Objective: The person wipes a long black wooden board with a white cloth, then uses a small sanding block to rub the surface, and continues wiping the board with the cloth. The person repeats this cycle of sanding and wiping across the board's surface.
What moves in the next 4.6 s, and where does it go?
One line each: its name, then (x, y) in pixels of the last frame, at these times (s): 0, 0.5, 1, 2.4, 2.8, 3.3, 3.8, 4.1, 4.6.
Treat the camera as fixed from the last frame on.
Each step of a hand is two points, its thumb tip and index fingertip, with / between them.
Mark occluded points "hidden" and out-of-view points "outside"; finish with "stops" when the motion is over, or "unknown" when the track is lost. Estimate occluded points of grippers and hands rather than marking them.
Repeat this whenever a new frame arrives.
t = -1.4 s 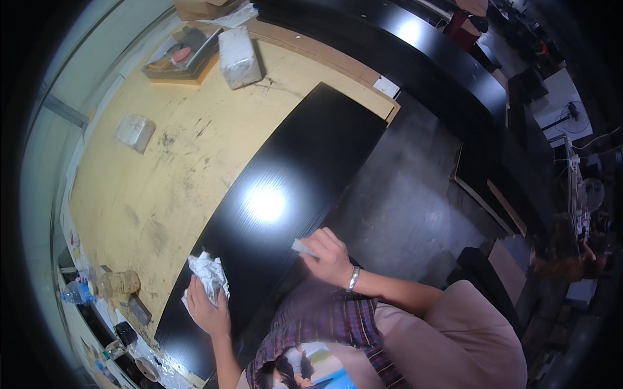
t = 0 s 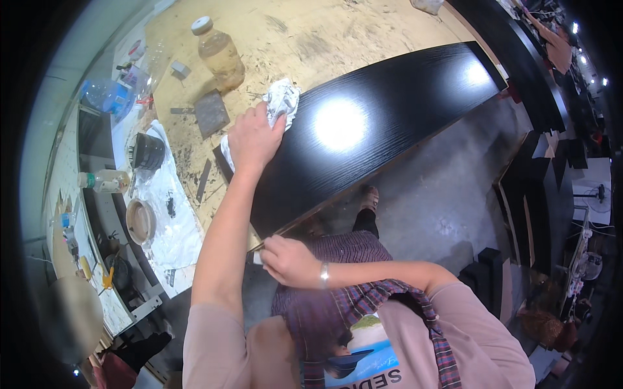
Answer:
white cloth: (275, 107) (255, 130) (247, 161) (408, 129) (474, 94) (493, 65) (419, 80) (417, 92) (366, 66)
small gray sanding block: (259, 257) (236, 212) (167, 237) (177, 212) stops
long black wooden board: (355, 131) (355, 131) (355, 131) (355, 131) (355, 131) (355, 131) (355, 131) (365, 124) (368, 133)
left hand: (282, 117)/(263, 106) (265, 221)/(244, 195) (188, 238)/(166, 227) (211, 193)/(207, 180) (302, 120)/(295, 106) (443, 89)/(434, 60) (419, 84)/(413, 62) (412, 88)/(410, 73) (367, 55)/(352, 32)
right hand: (270, 262)/(270, 254) (281, 196)/(276, 184) (260, 188)/(250, 161) (420, 149)/(409, 137) (482, 112)/(475, 97) (494, 75)/(494, 65) (457, 113)/(446, 93) (460, 116)/(450, 97) (486, 75)/(486, 75)

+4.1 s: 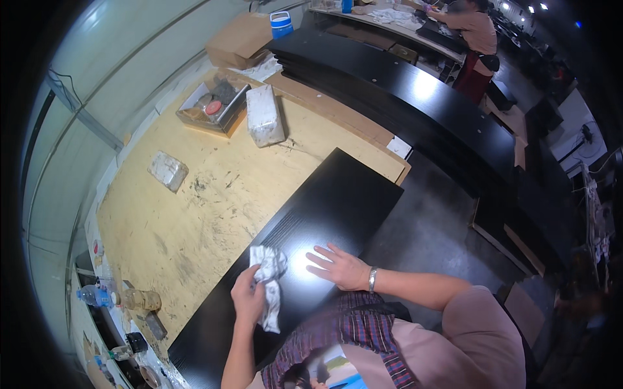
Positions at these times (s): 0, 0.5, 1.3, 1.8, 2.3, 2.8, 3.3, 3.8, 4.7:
white cloth: (269, 282) (187, 332) (176, 352) (212, 342) (151, 373) (151, 375) (232, 371) (283, 358) (264, 336)
long black wooden board: (292, 261) (285, 282) (290, 294) (261, 300) (272, 282) (267, 292) (268, 280) (272, 269) (303, 191)
left hand: (261, 283)/(256, 266) (175, 340)/(165, 319) (173, 371)/(151, 353) (226, 360)/(207, 342) (157, 380)/(136, 368) (152, 383)/(144, 373) (208, 370)/(210, 361) (273, 346)/(282, 342) (262, 308)/(262, 301)
right hand: (331, 274)/(309, 265) (303, 263)/(303, 263) (307, 252)/(295, 252) (319, 247)/(305, 244) (314, 244)/(302, 237) (317, 247)/(305, 240) (299, 246)/(292, 235) (316, 209)/(345, 204) (389, 240)/(391, 251)

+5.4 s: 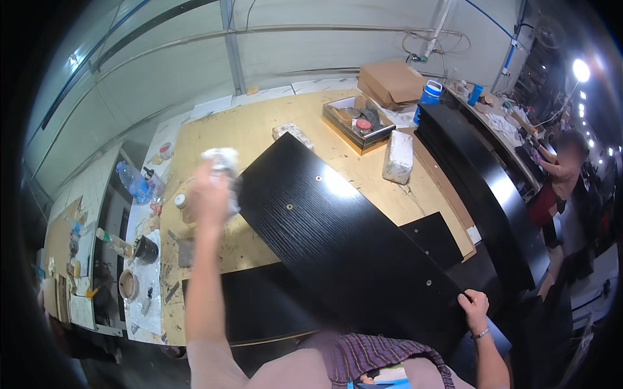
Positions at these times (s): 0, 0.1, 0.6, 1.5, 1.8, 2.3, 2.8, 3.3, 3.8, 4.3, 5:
white cloth: (222, 175) (338, 198) (290, 300) (436, 243) (401, 265) (401, 266) (401, 265) (393, 265) (391, 263) stops
long black wooden board: (360, 258) (354, 261) (361, 252) (504, 199) (501, 188) (495, 193) (488, 195) (493, 210) stops
left hand: (238, 178)/(233, 166) (344, 229)/(356, 215) (295, 285)/(298, 272) (433, 225)/(433, 224) (396, 252)/(391, 250) (395, 255)/(391, 251) (395, 254)/(391, 250) (387, 254)/(381, 251) (387, 250)/(383, 247) (382, 246)/(378, 245) (383, 248)/(377, 244)
right hand: (456, 295)/(467, 303) (454, 294)/(464, 302) (456, 304)/(454, 318) (528, 188)/(528, 198) (522, 180)/(524, 188) (518, 180)/(521, 184) (507, 194)/(509, 200) (471, 176)/(472, 167) (453, 241)/(460, 215) (512, 267)/(527, 249) (530, 250)/(541, 245)

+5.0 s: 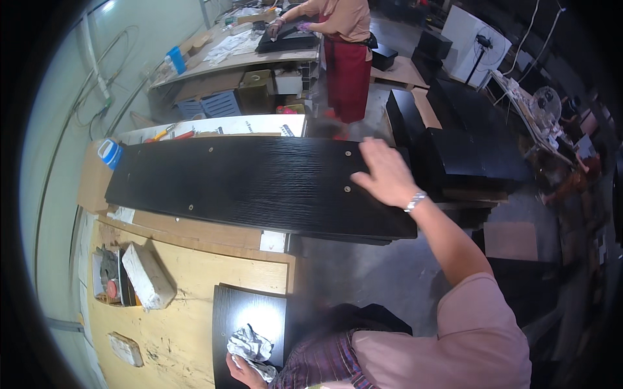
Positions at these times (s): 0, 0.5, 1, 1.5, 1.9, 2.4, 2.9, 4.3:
white cloth: (251, 349) (236, 353) outside outside outside outside outside outside
long black wooden board: (268, 183) (204, 181) stops
left hand: (234, 355)/(231, 349) (216, 357)/(212, 348) outside/(244, 388) outside outside outside outside outside
right hand: (356, 175)/(365, 146) (394, 213)/(387, 201) (275, 303)/(262, 285) (266, 287)/(255, 273) (269, 370)/(242, 364) outside outside outside

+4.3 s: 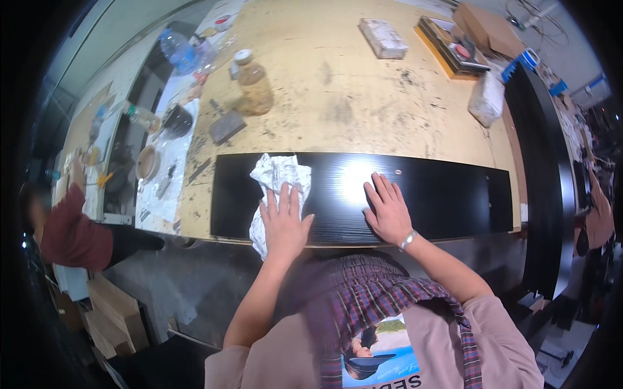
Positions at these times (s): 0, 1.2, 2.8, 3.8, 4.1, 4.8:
white cloth: (279, 193) (440, 224) (461, 188) (312, 203) (271, 214) (275, 194)
bottle of amber liquid with white cap: (253, 84) (253, 84) (253, 84) (253, 84) (259, 81) (269, 124)
left hand: (312, 218)/(296, 190) (423, 226)/(424, 220) (405, 191)/(403, 192) (268, 212)/(273, 190) (234, 218)/(245, 204) (233, 170)/(248, 161)
right hand: (367, 210)/(368, 184) (467, 204)/(466, 198) (506, 170)/(500, 168) (319, 108)/(322, 107) (253, 98)/(269, 70) (281, 133)/(265, 118)

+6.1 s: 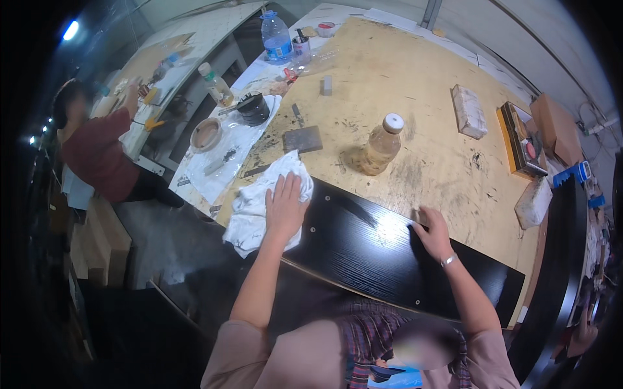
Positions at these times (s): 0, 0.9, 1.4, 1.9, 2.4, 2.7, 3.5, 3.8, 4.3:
white cloth: (268, 204) (327, 248) (386, 247) (479, 284) (484, 288) (482, 303) (481, 300) (489, 305) (491, 305)
left hand: (316, 204)/(304, 180) (362, 272)/(360, 245) (423, 272)/(434, 244) (482, 323)/(499, 311) (477, 325)/(491, 322) (494, 310)/(498, 307) (478, 323)/(495, 323) (498, 311)/(513, 304) (487, 326)/(501, 325)
right hand: (414, 223)/(420, 207) (419, 229)/(421, 222) (496, 287)/(506, 282) (500, 320)/(504, 315) (498, 318)/(501, 313) (497, 318)/(500, 312) (498, 317)/(501, 310) stops

